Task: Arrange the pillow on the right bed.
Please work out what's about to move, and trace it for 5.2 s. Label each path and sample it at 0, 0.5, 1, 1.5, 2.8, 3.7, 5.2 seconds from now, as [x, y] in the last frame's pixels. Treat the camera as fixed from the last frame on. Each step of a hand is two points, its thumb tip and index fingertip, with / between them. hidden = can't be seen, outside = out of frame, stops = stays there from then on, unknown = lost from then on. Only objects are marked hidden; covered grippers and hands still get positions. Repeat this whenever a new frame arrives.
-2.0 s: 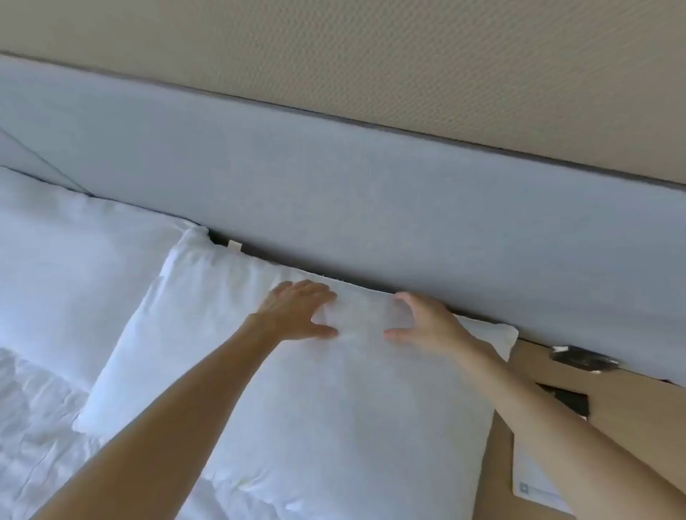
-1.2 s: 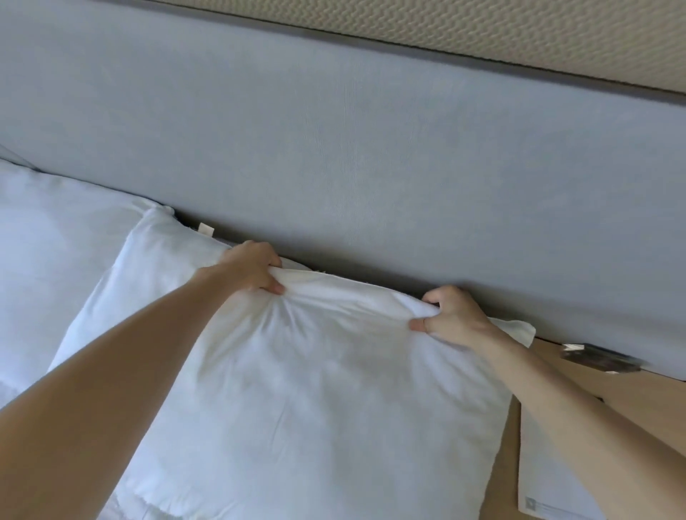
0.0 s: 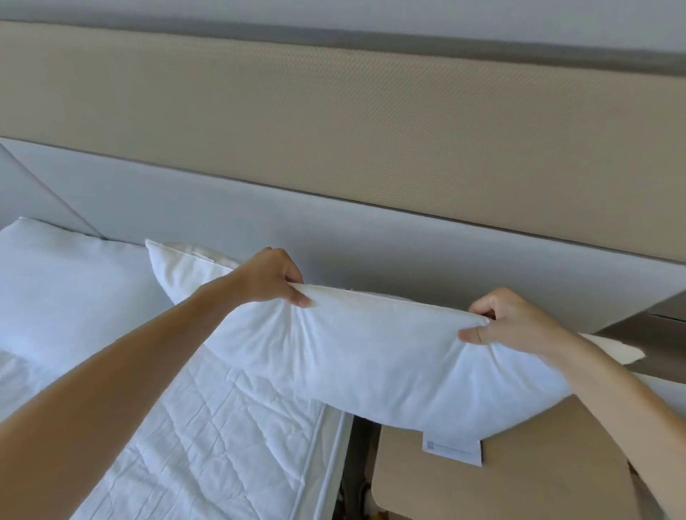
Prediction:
white pillow with small tag: [370, 354] [438, 352] [420, 338] [414, 328] [332, 312] [342, 316] [352, 319]
left hand: [308, 306]/[277, 293] [396, 292]/[397, 290] [351, 274]/[350, 263] [328, 254]/[330, 252] [265, 224]/[258, 221] [271, 329]/[267, 333] [256, 253]/[261, 251]
right hand: [460, 340]/[485, 342] [548, 333]/[562, 344] [490, 313]/[499, 308] [503, 296]/[507, 300] [253, 238]/[270, 236] [256, 221]/[276, 228] [299, 251]/[304, 241]

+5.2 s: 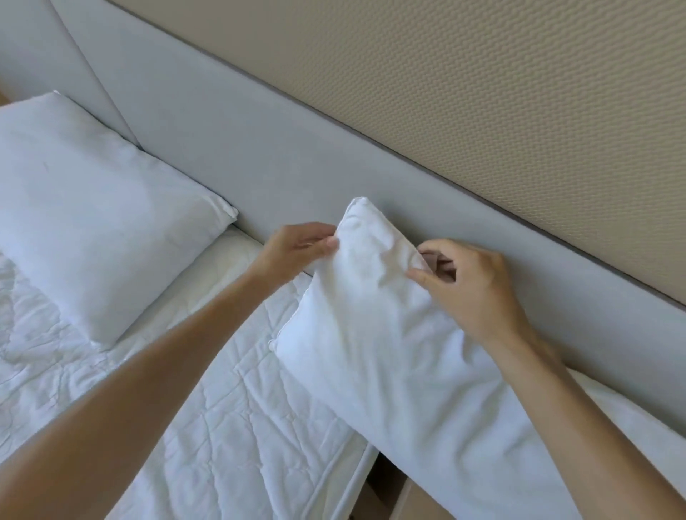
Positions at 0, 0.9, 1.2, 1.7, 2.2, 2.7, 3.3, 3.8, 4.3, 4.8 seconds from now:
white pillow with small tag: [472, 418] [554, 472] [551, 475] [538, 457] [533, 447] [616, 499] [567, 494] [490, 425] [495, 425] [504, 405]
left hand: [336, 246]/[339, 243] [474, 287]/[469, 263] [523, 361]/[523, 343] [618, 425]/[603, 376] [654, 417]/[638, 417] outside outside outside outside [493, 467]/[496, 445]
right hand: [406, 271]/[416, 258] [555, 369]/[564, 371] [626, 428]/[630, 432] outside outside outside outside outside outside outside/[555, 486]

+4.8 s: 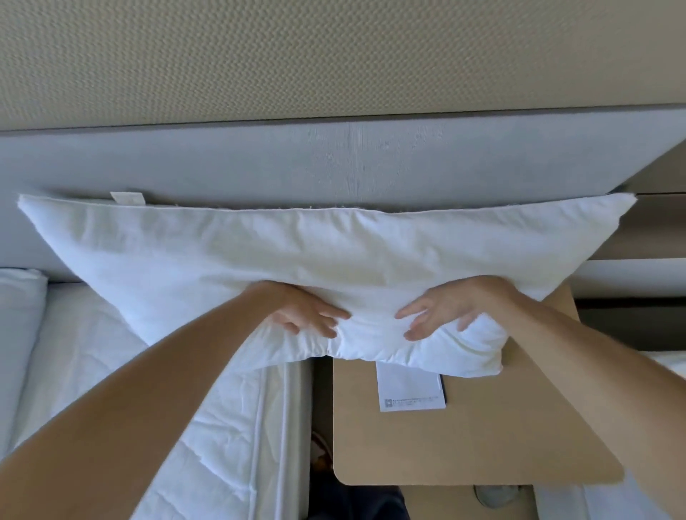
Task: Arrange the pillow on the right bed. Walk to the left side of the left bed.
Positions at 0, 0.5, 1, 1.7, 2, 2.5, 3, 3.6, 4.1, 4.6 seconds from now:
white pillow with small tag: [327, 281] [327, 289] [350, 309] [350, 309] [350, 309] [350, 309] [350, 309] hidden hidden hidden
left hand: [335, 334]/[348, 315] [300, 331]/[303, 315] [233, 345]/[246, 320] outside unknown
right hand: [404, 340]/[395, 315] [462, 340]/[455, 315] [573, 309]/[568, 295] outside unknown

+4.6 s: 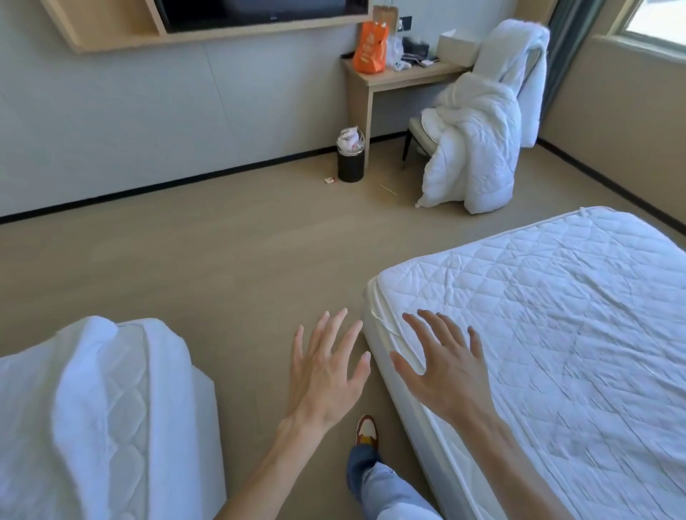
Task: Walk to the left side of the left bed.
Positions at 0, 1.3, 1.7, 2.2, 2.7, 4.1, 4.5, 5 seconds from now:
left hand: [364, 349]/[357, 320] [326, 132]/[327, 126] [367, 108]/[372, 104] [424, 86]/[431, 82] [472, 81]/[479, 78] [634, 70]/[642, 72] outside outside
right hand: [394, 347]/[405, 312] [340, 129]/[351, 121] [376, 110]/[390, 103] [433, 84]/[448, 80] [480, 76]/[495, 73] [647, 70]/[664, 70] outside outside

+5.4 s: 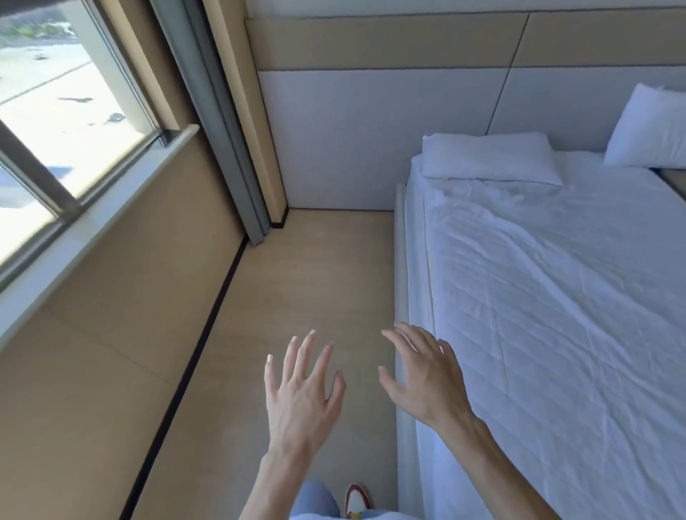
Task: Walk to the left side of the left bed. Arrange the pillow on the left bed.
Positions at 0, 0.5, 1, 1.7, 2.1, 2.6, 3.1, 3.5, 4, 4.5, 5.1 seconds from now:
plain white pillow: [490, 158] [490, 158] [490, 158] [490, 158] [490, 158] [490, 158] [490, 158] [481, 154] [484, 159] [493, 128] [494, 100]
left hand: [335, 376]/[329, 349] [353, 245]/[349, 234] [363, 171]/[362, 165] [421, 112]/[420, 111] [445, 98]/[445, 99] [463, 106]/[462, 108] [463, 119]/[460, 120] [461, 135]/[455, 143] [461, 141]/[454, 142] [470, 113]/[466, 111] [466, 93]/[465, 89]
right hand: [384, 369]/[386, 336] [378, 236]/[383, 220] [385, 167]/[391, 157] [444, 115]/[451, 109] [470, 102]/[479, 98] [490, 108]/[497, 103] [494, 119]/[499, 116] [497, 133]/[501, 137] [499, 141]/[507, 140] [519, 117]/[529, 109] [527, 98]/[533, 91]

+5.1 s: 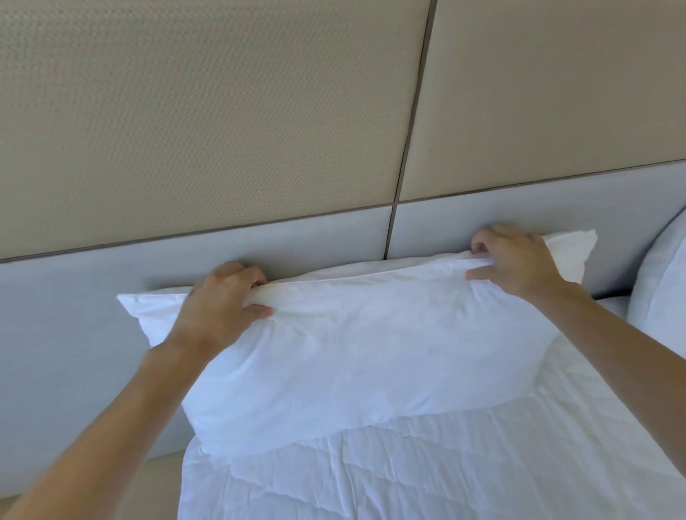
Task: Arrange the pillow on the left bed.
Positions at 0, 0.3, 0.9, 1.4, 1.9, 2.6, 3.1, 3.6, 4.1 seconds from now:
plain white pillow: [370, 348] [364, 340] [355, 353] [279, 359] [251, 378] [273, 370] [207, 375] [329, 353] [356, 341]
left hand: [264, 309]/[259, 291] [239, 314]/[231, 306] [144, 310]/[145, 316] [124, 306]/[120, 296] [211, 398]/[191, 364] [194, 470]/[188, 463] [181, 446]/[168, 439] [165, 302]/[162, 303] [285, 290]/[272, 272]
right hand: [469, 275]/[482, 258] [507, 242]/[512, 246] [310, 310]/[316, 275] [265, 291]/[265, 294] [124, 302]/[155, 300] [116, 282]/[130, 278] [182, 310]/[187, 293] [373, 288]/[377, 282] [407, 280]/[415, 266]

